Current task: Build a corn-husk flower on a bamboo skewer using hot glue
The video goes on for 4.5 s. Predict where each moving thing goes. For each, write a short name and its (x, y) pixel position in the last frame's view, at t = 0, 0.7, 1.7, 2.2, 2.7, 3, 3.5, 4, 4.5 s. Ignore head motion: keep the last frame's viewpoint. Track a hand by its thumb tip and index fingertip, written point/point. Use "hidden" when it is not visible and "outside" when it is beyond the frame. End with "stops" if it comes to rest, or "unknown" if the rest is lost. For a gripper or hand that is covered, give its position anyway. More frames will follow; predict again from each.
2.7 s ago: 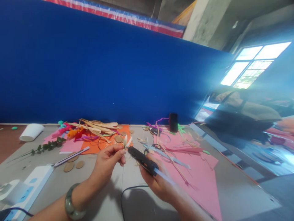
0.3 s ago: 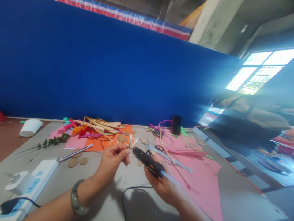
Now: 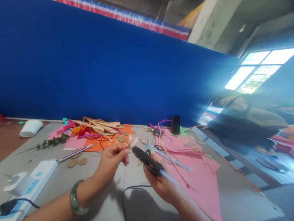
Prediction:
corn-husk flower on a skewer: (130, 147) (130, 147) (130, 147) (130, 147) (125, 141) (123, 139) (124, 141) stops
black hot glue gun: (147, 161) (146, 163) (146, 163) (147, 162) (144, 148) (148, 150) (147, 154) (147, 154) (152, 152)
left hand: (129, 149)/(127, 150) (129, 149)/(128, 151) (129, 150)/(127, 151) (128, 150)/(127, 150) (125, 145)/(123, 144) (123, 144)/(122, 142) (125, 146)/(123, 144) stops
right hand: (147, 165)/(147, 168) (147, 166)/(149, 172) (146, 166)/(149, 171) (146, 165)/(148, 169) (150, 156)/(149, 149) (153, 157)/(152, 151) (152, 161)/(152, 154) (153, 160)/(152, 154) (154, 160)/(156, 152)

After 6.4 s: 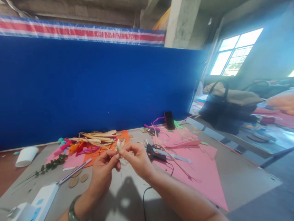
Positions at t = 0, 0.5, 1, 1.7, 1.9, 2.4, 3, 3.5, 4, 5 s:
right hand: (120, 150)/(122, 156) (120, 152)/(121, 155) (119, 153)/(119, 157) (118, 152)/(119, 157) (118, 153)/(119, 157) (118, 151)/(119, 154) (119, 150)/(120, 155) (121, 151)/(120, 155) (120, 151)/(119, 157) (120, 159)/(114, 156)

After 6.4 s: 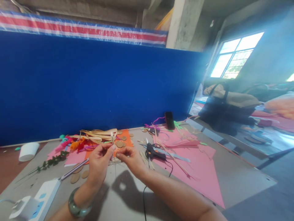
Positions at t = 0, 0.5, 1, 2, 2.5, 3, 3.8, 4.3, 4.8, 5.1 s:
corn-husk flower on a skewer: (113, 140) (112, 139) (103, 146) (111, 153) (108, 148) (112, 149) (111, 147) (112, 151) (114, 152) (115, 152)
small corn-husk petal: hidden hidden hidden hidden hidden hidden (129, 152) (128, 159) stops
left hand: (114, 147)/(112, 146) (113, 144)/(111, 144) (107, 150)/(105, 150) (114, 160)/(113, 159) (112, 154)/(110, 155) (116, 154)/(114, 157) (114, 151)/(112, 154) (115, 156)/(113, 158) (117, 156)/(115, 159) (117, 157)/(116, 160)
right hand: (116, 153)/(118, 155) (126, 140)/(124, 144) (127, 146)/(131, 155) (120, 184)/(121, 185) (144, 150)/(142, 151) (140, 161)/(141, 162) (130, 151)/(131, 154) (129, 159)/(131, 158) (128, 160)/(131, 160) (128, 161)/(129, 158)

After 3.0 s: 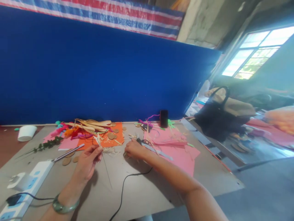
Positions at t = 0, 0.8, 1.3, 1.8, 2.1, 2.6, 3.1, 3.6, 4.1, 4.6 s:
corn-husk flower on a skewer: (99, 142) (99, 140) (99, 144) (102, 144) (102, 145) (105, 146) (105, 146) (107, 148) (107, 150) (103, 152)
small corn-husk petal: hidden (117, 145) (114, 151) (112, 154) (113, 154) (114, 147) (112, 148) stops
left hand: (102, 148)/(100, 149) (101, 143)/(99, 146) (101, 148)/(100, 149) (103, 149)/(102, 150) (103, 149)/(103, 151) (107, 151)/(105, 154) (106, 152)/(105, 155) (107, 153)/(107, 156) (108, 153)/(107, 157) (107, 157)/(105, 158)
right hand: (127, 153)/(128, 154) (118, 145)/(118, 147) (114, 152)/(117, 151) (112, 153)/(116, 153) (112, 154)/(114, 151) (114, 146)/(115, 147) (113, 147)/(114, 146) (113, 150)/(112, 145) (109, 149)/(112, 150) (111, 147)/(113, 150)

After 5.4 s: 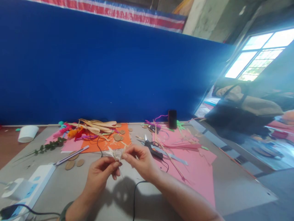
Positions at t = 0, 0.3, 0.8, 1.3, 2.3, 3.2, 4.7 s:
corn-husk flower on a skewer: (115, 157) (114, 157) (117, 158) (117, 157) (118, 156) (118, 154) (114, 142)
small corn-husk petal: (124, 149) (123, 150) (122, 151) (123, 152) (124, 150) (123, 149) (117, 138)
left hand: (118, 163)/(117, 165) (120, 165)/(116, 167) (120, 166)/(115, 167) (120, 167)/(117, 169) (119, 164)/(120, 168) (120, 163)/(118, 163) (115, 148)/(113, 147)
right hand: (122, 154)/(125, 158) (122, 154)/(125, 159) (121, 157)/(125, 162) (122, 158)/(125, 163) (123, 156)/(126, 160) (123, 154)/(125, 158) (131, 140)/(129, 140)

